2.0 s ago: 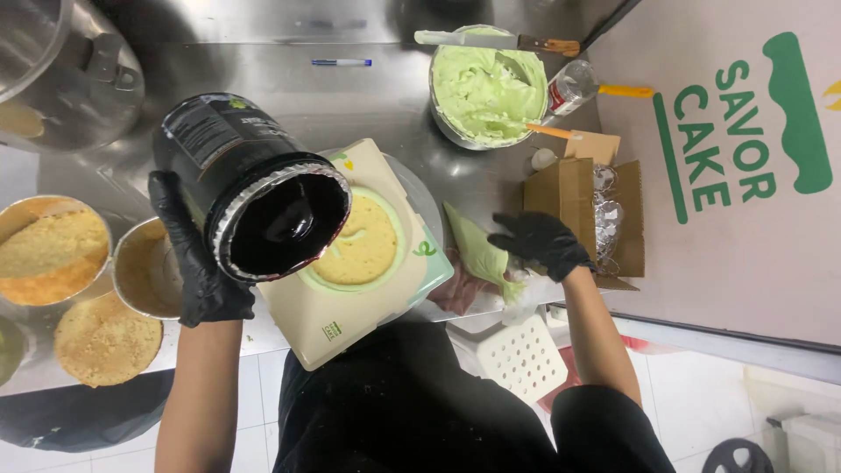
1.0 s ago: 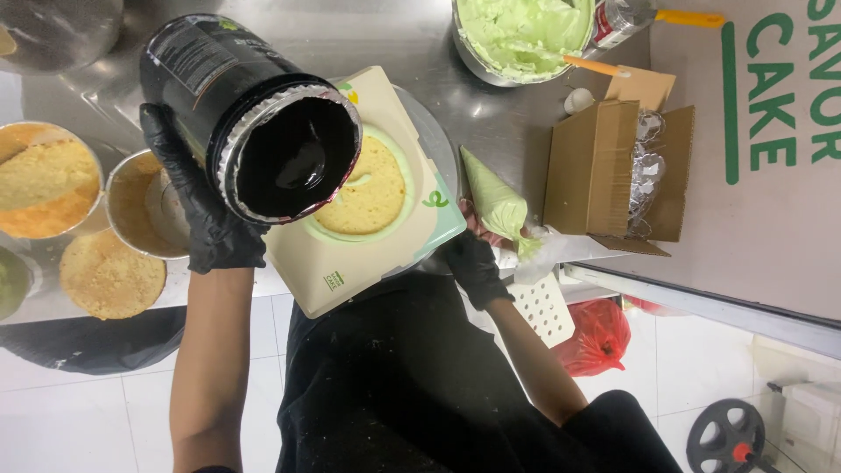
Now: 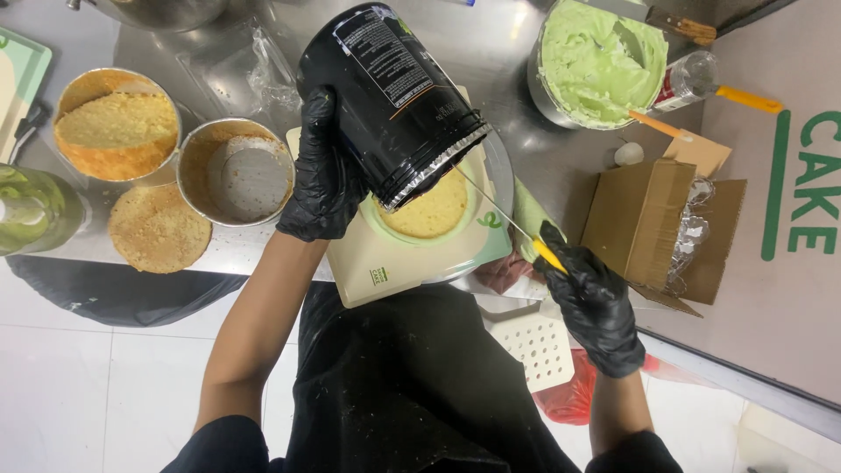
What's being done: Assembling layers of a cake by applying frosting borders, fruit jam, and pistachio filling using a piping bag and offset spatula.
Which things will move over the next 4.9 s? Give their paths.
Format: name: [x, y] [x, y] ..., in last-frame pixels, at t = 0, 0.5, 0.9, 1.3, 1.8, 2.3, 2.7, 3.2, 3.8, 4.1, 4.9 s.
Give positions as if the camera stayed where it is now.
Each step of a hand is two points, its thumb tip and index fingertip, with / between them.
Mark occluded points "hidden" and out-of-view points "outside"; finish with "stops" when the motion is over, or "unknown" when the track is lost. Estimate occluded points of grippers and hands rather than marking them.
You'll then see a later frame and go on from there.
black jam jar: [392, 102] [387, 99] [396, 99] [391, 103] [398, 105] [383, 104] [369, 84] [303, 1] [349, 48] [320, 36] [320, 36]
yellow-handled offset spatula: [513, 223] [485, 224] [486, 214] [501, 211] [479, 211] [488, 220] [492, 217] [487, 231] [457, 236] [453, 208] [442, 231]
green-rimmed cake on square board: [420, 210] [420, 210] [420, 210] [420, 210] [420, 210] [420, 210] [420, 210] [417, 192] stops
round metal turntable: [440, 197] [440, 197] [440, 197] [440, 197] [440, 197] [440, 197] [440, 197] [420, 188] [425, 184] [420, 183] [414, 191]
left hand: [322, 99]/[367, 67] [328, 92]/[370, 51] [321, 86]/[366, 62] [310, 79]/[363, 61] [310, 80]/[373, 71] [314, 79]/[372, 55] [307, 64]/[357, 40] outside [315, 32]/[353, 37] [284, 38]/[307, 53] [278, 229]/[320, 221]
right hand: [557, 272]/[549, 242] [529, 265]/[518, 231] [523, 261]/[516, 231] [534, 256]/[533, 227] [494, 253]/[503, 225] [532, 258]/[526, 235] [543, 258]/[534, 226] [524, 281]/[525, 253] [494, 271]/[478, 244] [475, 259]/[478, 229] [505, 272]/[468, 238]

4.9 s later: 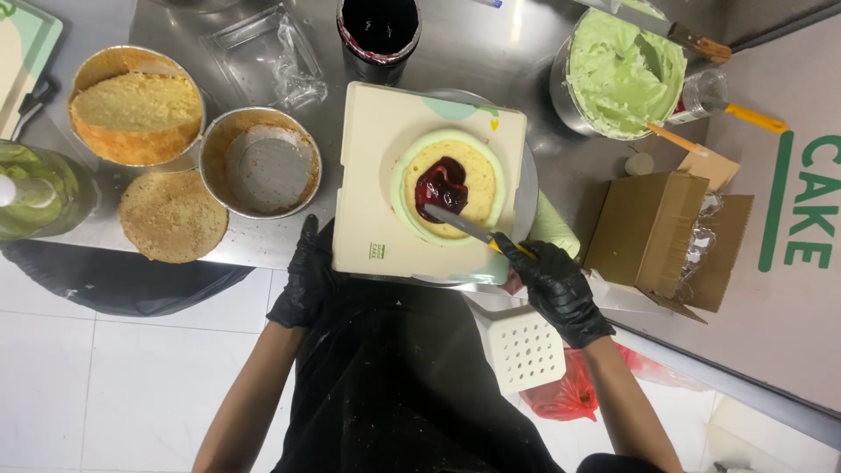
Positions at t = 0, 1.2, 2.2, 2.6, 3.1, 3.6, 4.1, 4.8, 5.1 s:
black jam jar: [378, 35] [378, 35] [378, 35] [378, 35] [382, 5] [377, 18] stops
yellow-handled offset spatula: [478, 233] [474, 214] [477, 227] [493, 243] [500, 251] [486, 261] [496, 258] [463, 222] [492, 227]
green-rimmed cake on square board: [444, 185] [445, 177] [459, 208] [457, 207] [463, 212] [463, 212] [453, 214] [459, 195] [457, 195]
left hand: [311, 221]/[349, 214] [364, 237]/[361, 215] [362, 245]/[344, 211] [360, 170]/[334, 135] [335, 3]/[372, 10] [359, 279]/[358, 273] [398, 280]/[397, 260] [373, 247]/[362, 237] [371, 248]/[355, 225]
right hand: [538, 276]/[507, 241] [516, 255]/[499, 218] [522, 270]/[504, 239] [530, 284]/[517, 260] [536, 299]/[530, 282] [525, 297]/[514, 274] [528, 304]/[514, 277] [497, 272]/[493, 258] [517, 281]/[506, 253]

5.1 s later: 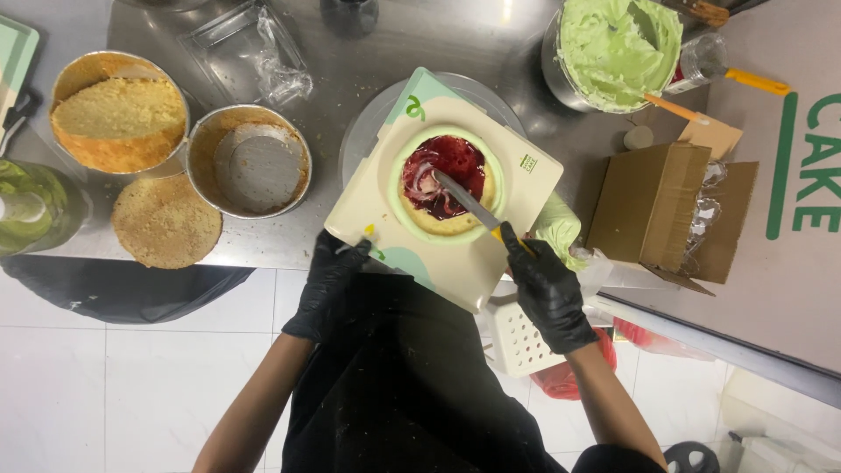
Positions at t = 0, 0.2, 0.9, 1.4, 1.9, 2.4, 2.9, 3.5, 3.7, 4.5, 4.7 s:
yellow-handled offset spatula: [482, 214] [448, 226] [488, 224] [471, 221] [460, 226] [470, 225] [488, 217] [471, 208] [490, 226] [499, 219] [516, 215]
green-rimmed cake on square board: [445, 184] [444, 186] [441, 188] [442, 179] [434, 172] [430, 170] [439, 163] [448, 160] [447, 164] [451, 165] [452, 169]
round metal turntable: [435, 168] [435, 170] [441, 172] [444, 173] [439, 173] [436, 182] [441, 185] [441, 184] [437, 188] stops
left hand: [363, 243]/[346, 222] [394, 266]/[390, 245] [374, 244]/[368, 236] [366, 263]/[364, 241] [370, 263]/[365, 251] [363, 251]/[360, 237] [358, 248]/[361, 237] [367, 241]/[368, 231] [382, 248]/[385, 247] [402, 260]/[396, 245] [402, 258]/[391, 243]
right hand: [511, 267]/[498, 239] [484, 272]/[477, 247] [526, 272]/[506, 242] [518, 260]/[504, 241] [509, 258]/[501, 245] [513, 261]/[495, 231] [524, 250]/[509, 224] [516, 250]/[507, 228] [528, 262]/[514, 235] [544, 260]/[531, 236] [545, 260]/[541, 237]

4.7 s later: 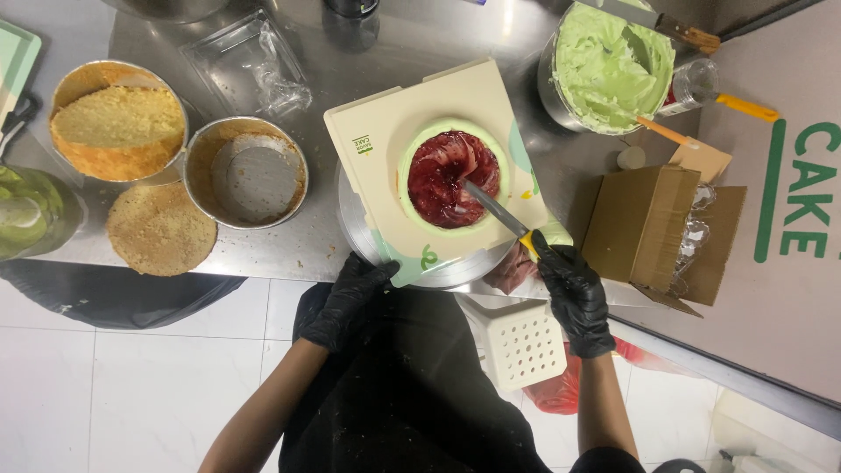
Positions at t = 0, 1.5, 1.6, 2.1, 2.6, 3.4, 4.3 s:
yellow-handled offset spatula: [511, 223] [497, 238] [493, 234] [494, 227] [435, 231] [185, 213] [313, 239]
round yellow sponge layer: [118, 127] [118, 127] [118, 127] [118, 127] [128, 123] [73, 145] [125, 169]
left hand: [397, 264]/[386, 248] [320, 142]/[312, 132] [323, 152]/[314, 143] [241, 170]/[212, 154] [88, 98]/[40, 109] [78, 191]/[65, 159] [123, 202]/[114, 174]
right hand: [539, 269]/[536, 246] [511, 280]/[506, 264] [519, 277]/[507, 261] [532, 268]/[510, 245] [485, 258]/[464, 244] [274, 257]/[243, 232] [356, 281]/[338, 256]

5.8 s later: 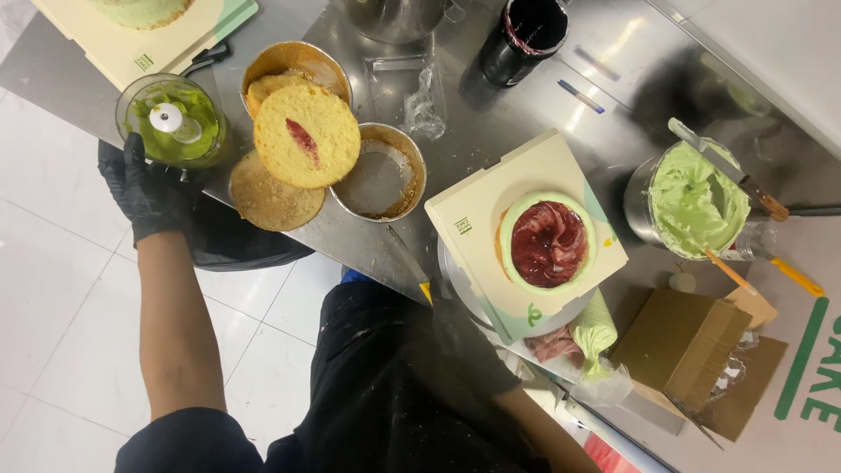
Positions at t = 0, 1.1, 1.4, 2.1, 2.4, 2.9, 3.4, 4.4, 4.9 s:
yellow-handled offset spatula: [413, 267] [522, 273] [549, 275] [563, 277] [581, 296] [549, 277] [588, 281] [564, 271] [597, 292]
clear chopper bowl of pistachio paste: [171, 122] [443, 199] [495, 205] [495, 194] [492, 182] [523, 207] [533, 227] [549, 233] [533, 222]
left hand: [134, 144]/[107, 131] [426, 254]/[369, 165] [483, 261]/[438, 178] [488, 247]/[440, 171] [482, 231]/[428, 160] [510, 261]/[466, 177] [516, 283]/[484, 193] [517, 277]/[495, 187] [503, 262]/[475, 178]
right hand: [413, 285]/[412, 250] [543, 340]/[548, 309] [584, 343]/[566, 299] [589, 344]/[585, 315] [582, 352]/[595, 322] [573, 342]/[573, 314] [617, 335]/[616, 308] [599, 320]/[585, 295] [639, 348]/[627, 320]

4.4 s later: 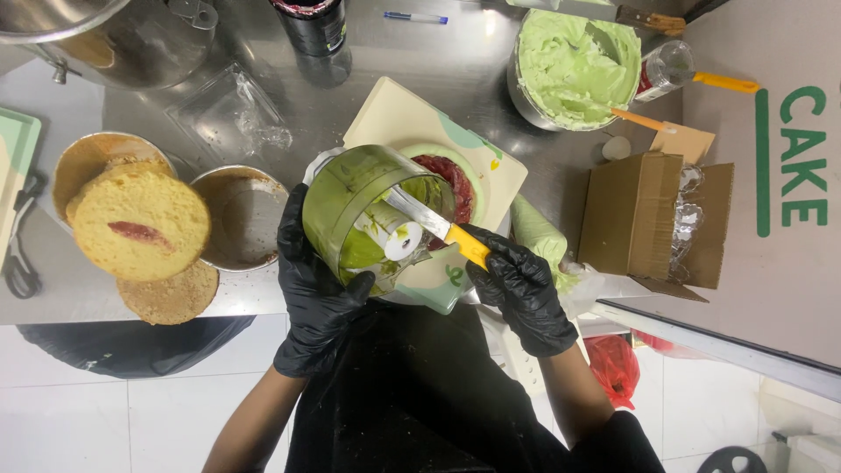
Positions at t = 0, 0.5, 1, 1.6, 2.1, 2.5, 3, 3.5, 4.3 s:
yellow-handled offset spatula: [440, 227] [478, 232] [497, 237] [433, 249] [418, 248] [432, 238] [465, 242] [475, 231] [457, 230]
clear chopper bowl of pistachio paste: [373, 217] [355, 212] [298, 199] [336, 215] [340, 211] [337, 206] [269, 111] [301, 72] [320, 73]
left hand: [373, 272]/[301, 196] [354, 264]/[282, 193] [298, 251]/[233, 197] [357, 270]/[257, 217] [356, 270]/[262, 215] [339, 259]/[267, 202] [248, 159]/[236, 128] [273, 86]/[281, 76] [314, 147]/[260, 121]
right hand: [490, 260]/[473, 238] [534, 272]/[520, 244] [536, 293]/[523, 263] [500, 298]/[473, 268] [455, 295]/[447, 266] [480, 283]/[471, 257] [502, 294]/[490, 262] [502, 278]/[494, 245] [492, 276]/[481, 244]

